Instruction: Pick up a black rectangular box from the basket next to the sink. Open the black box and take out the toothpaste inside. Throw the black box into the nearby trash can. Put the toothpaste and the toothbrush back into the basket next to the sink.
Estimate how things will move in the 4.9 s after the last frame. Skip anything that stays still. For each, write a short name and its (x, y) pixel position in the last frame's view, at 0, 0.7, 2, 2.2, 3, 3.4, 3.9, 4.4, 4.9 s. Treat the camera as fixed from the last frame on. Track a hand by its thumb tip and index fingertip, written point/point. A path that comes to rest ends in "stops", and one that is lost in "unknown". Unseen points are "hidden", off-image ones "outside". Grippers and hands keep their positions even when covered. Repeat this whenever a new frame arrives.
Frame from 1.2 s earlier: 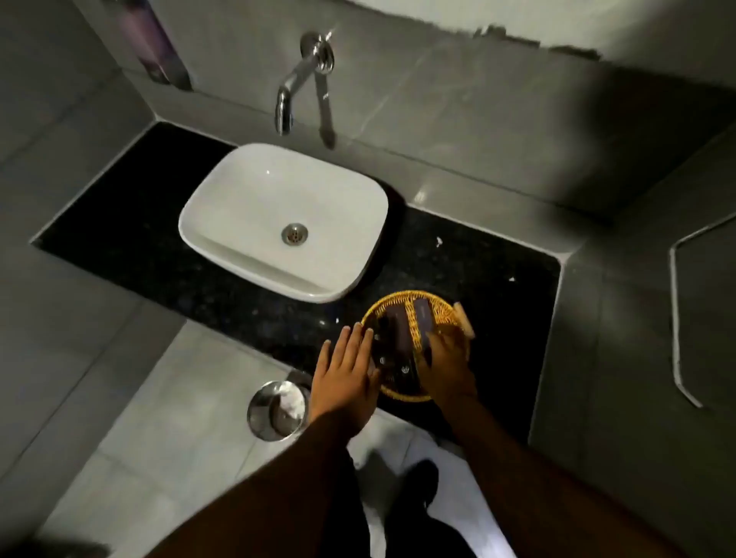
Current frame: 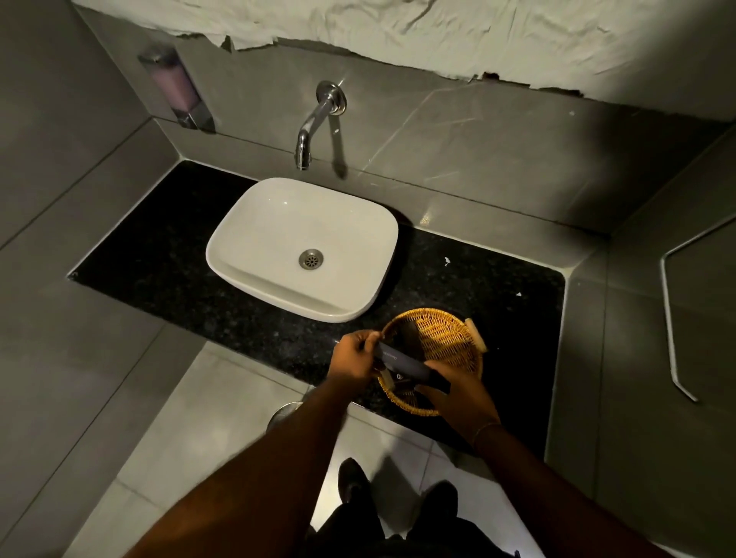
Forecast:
long black rectangular box: (408, 366) (417, 345) (419, 314) (395, 316) (224, 467) (318, 417) stops
small toothpaste tube: hidden hidden (472, 361) (477, 359) (389, 371) (396, 389) (417, 381) (452, 374) (474, 364)
white toothbrush: hidden hidden (460, 349) (465, 347) (379, 399) (385, 417) (400, 405) (431, 398) (449, 370)
left hand: (374, 335)/(385, 344) (370, 309)/(391, 321) (410, 315)/(411, 310) (360, 312)/(361, 311) (258, 460)/(258, 459) (271, 473)/(246, 470) (289, 403)/(296, 400) (442, 386)/(445, 386) (429, 378)/(434, 383)
right hand: (418, 389)/(418, 372) (404, 355)/(410, 354) (466, 341)/(458, 340) (472, 336)/(464, 329) (374, 338)/(385, 344) (385, 350)/(386, 358) (420, 343)/(417, 348) (470, 327)/(467, 321) (479, 344)/(471, 342)

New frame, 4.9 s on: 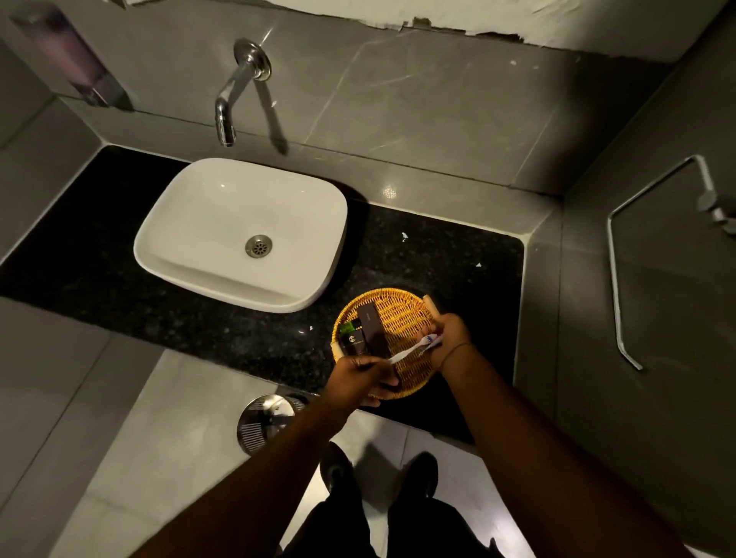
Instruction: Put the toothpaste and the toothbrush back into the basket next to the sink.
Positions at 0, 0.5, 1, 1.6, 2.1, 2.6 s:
small toothpaste tube: (432, 343) (414, 348) (422, 338) (411, 337) stops
white toothbrush: (407, 352) (367, 345) (396, 342) (399, 342) (401, 344) (398, 336)
left hand: (385, 363)/(391, 367) (366, 354)/(368, 351) (393, 350)/(393, 352) (395, 347)/(398, 355) (402, 354)/(397, 358) (407, 347)/(404, 358)
right hand: (437, 321)/(428, 320) (412, 343)/(410, 327) (419, 344)/(418, 338) (419, 344)/(419, 342) (412, 340)/(419, 346) (415, 344)/(423, 345)

